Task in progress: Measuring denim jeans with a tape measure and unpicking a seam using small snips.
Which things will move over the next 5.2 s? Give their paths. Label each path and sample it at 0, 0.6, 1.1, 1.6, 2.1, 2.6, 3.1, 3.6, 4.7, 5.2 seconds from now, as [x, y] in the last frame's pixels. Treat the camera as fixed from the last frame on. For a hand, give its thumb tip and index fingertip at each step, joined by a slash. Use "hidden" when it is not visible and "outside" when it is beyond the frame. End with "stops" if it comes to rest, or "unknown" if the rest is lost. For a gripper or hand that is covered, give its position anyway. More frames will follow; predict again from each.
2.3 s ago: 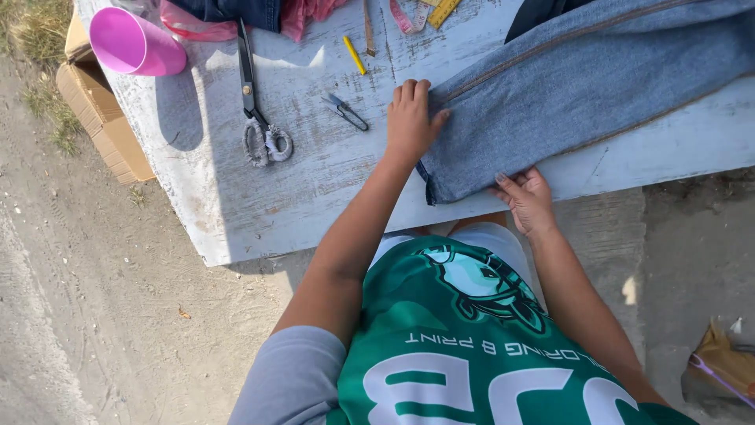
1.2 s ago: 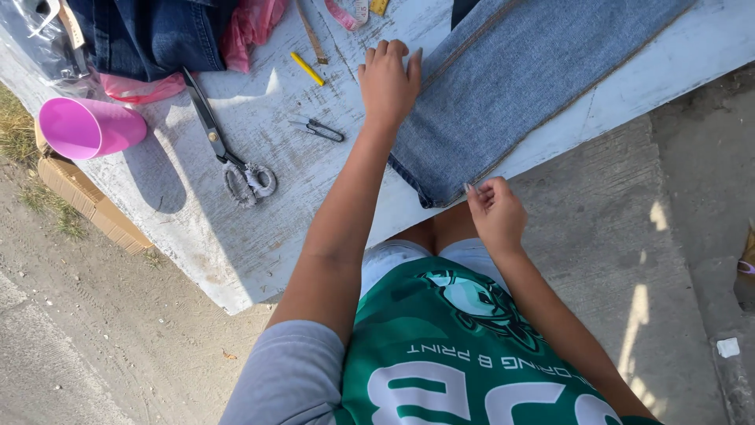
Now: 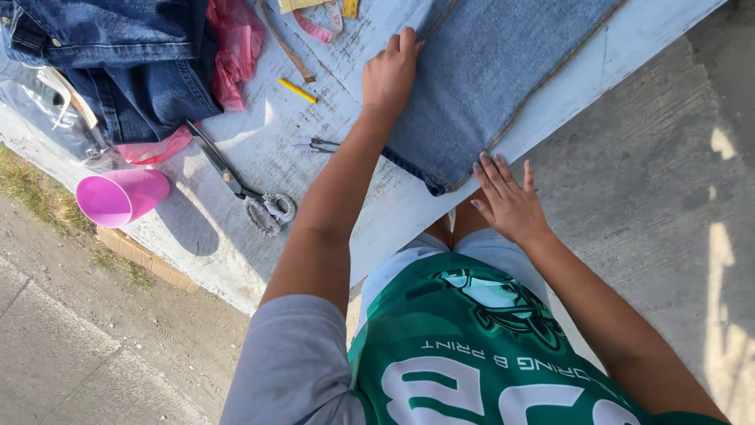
light blue inside-out jeans: [507, 53] [422, 119] [539, 37] outside outside outside outside [567, 45] [403, 182] [403, 182]
dark blue jeans: [124, 53] [124, 53] [124, 53] [124, 53] [124, 53] [124, 53] [124, 53] [124, 53] [124, 53] outside
left hand: [419, 42]/[403, 43] [356, 70]/[350, 96] [432, 5]/[438, 3] outside outside outside outside [424, 30]/[417, 50] [269, 82]/[231, 85] unknown
right hand: [473, 203]/[474, 167] [452, 146]/[467, 110] [541, 93]/[577, 59] [591, 68]/[625, 32] [644, 0]/outside [617, 19]/outside [580, 65]/[629, 29] [530, 111]/[572, 84] [444, 201]/[467, 154] [497, 154]/[519, 98]

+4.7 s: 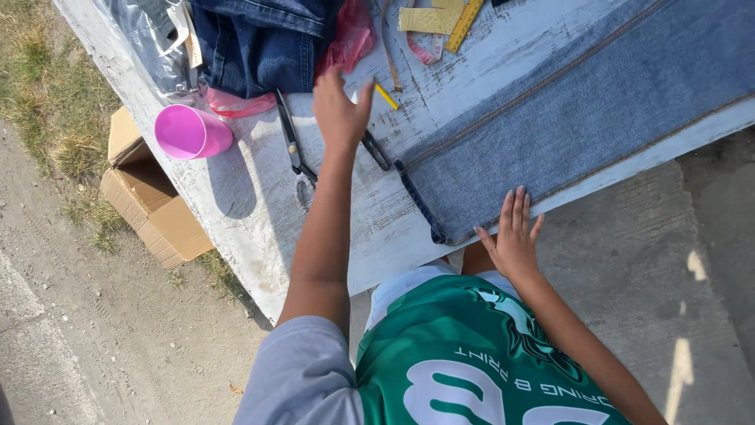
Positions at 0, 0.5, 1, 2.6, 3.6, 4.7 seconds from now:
dark blue jeans: [260, 41] outside outside [745, 40] [667, 85] [643, 98]
right hand: [478, 227]/[509, 192] [546, 192]/[577, 150] outside outside outside [686, 106]/[739, 105]

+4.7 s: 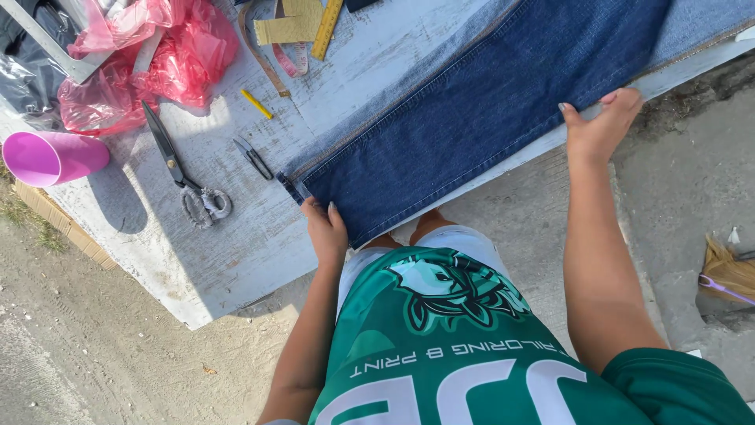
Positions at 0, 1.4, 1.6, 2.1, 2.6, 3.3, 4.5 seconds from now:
dark blue jeans: [507, 100] [495, 79] [513, 67] [455, 27] hidden hidden outside
yellow marking crayon: [256, 104] [256, 104] [256, 104] [256, 104] [256, 104] [256, 104] [294, 113]
left hand: [329, 205]/[316, 200] [400, 187]/[388, 157] [381, 165]/[367, 139] [337, 122]/[337, 122] outside [81, 301]/[97, 286] [296, 84]/[305, 71]
right hand: [562, 101]/[601, 103] [513, 33]/outside [630, 10]/outside outside unknown

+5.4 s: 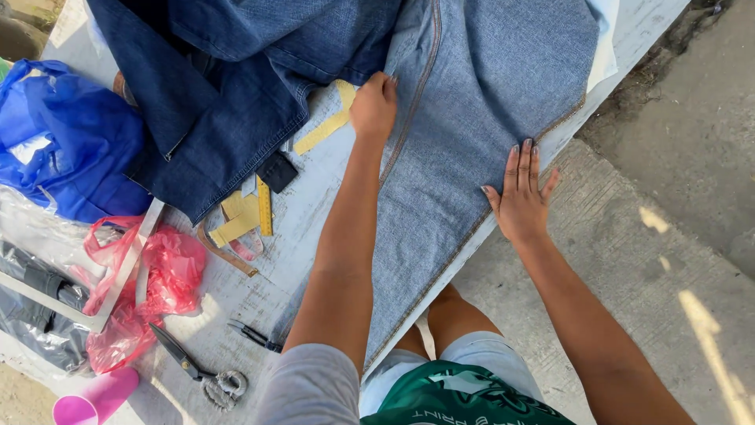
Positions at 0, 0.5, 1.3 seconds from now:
light blue inside-out jeans: [466, 142] [445, 173] [381, 259]
left hand: [390, 84]/[388, 92] [360, 186]/[358, 183] [291, 301]/[286, 302]
right hand: [484, 188]/[515, 151] [438, 249]/[465, 221] [344, 362]/[365, 333]

